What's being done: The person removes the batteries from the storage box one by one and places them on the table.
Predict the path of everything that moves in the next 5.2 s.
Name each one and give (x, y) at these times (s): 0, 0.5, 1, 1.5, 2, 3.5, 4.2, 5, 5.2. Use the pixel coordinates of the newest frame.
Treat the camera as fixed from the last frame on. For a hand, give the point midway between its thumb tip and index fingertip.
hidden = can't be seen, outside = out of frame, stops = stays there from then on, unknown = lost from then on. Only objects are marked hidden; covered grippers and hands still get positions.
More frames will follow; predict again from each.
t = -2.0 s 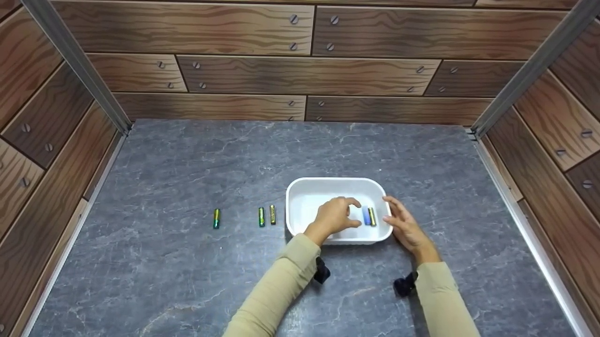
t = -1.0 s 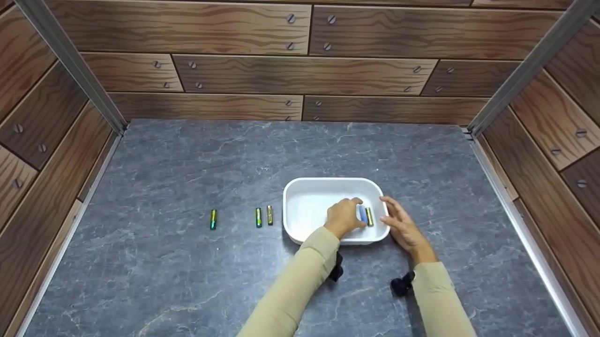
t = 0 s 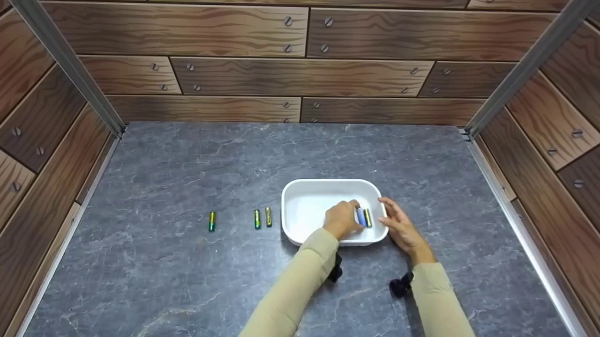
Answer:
light blue battery: (361, 217) (359, 213) (351, 211) (342, 208) (337, 208) (303, 210) (287, 209) (264, 212) (259, 212)
left hand: (367, 222) (364, 216) (357, 216) (350, 213) (344, 213) (312, 214) (297, 214) (276, 216) (270, 217)

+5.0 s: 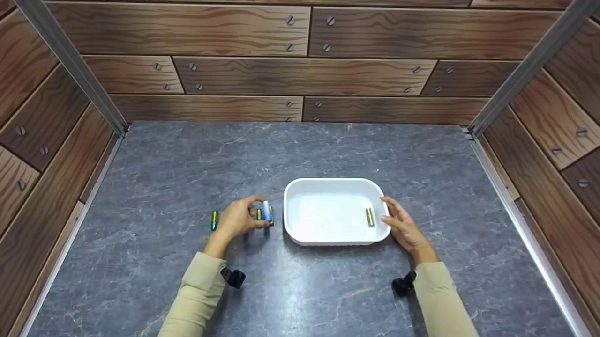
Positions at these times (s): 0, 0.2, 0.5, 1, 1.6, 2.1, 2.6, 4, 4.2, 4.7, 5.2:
light blue battery: (266, 211) (261, 211) (255, 215) (252, 218) (249, 219) (239, 221) stops
left hand: (278, 215) (272, 216) (266, 219) (262, 221) (259, 222) (271, 211) (293, 207) (361, 214) (367, 216) (375, 218) (376, 219)

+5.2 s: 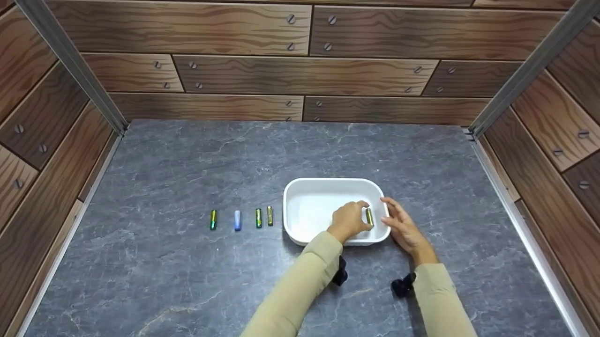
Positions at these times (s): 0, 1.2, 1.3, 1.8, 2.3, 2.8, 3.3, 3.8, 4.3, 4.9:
gold and black battery: (369, 216) (368, 216) (368, 216) (365, 211) (361, 206) (353, 203) (337, 203) (330, 202) (310, 207) (292, 203)
left hand: (376, 220) (374, 221) (373, 221) (371, 216) (368, 210) (360, 208) (345, 208) (338, 207) (320, 212) (302, 209)

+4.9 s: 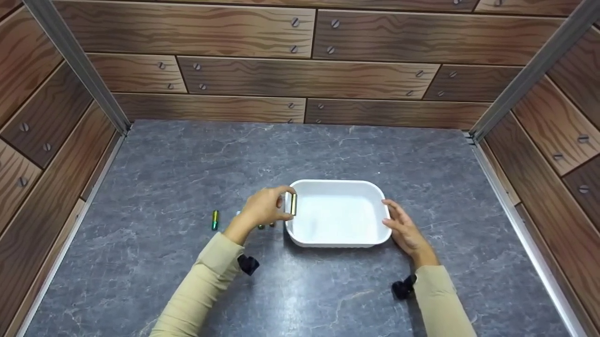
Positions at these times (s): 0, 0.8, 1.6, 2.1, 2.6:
gold and black battery: (293, 204) (273, 209) (258, 216) (255, 219) (250, 219)
left hand: (304, 210) (285, 214) (270, 221) (265, 224) (262, 224)

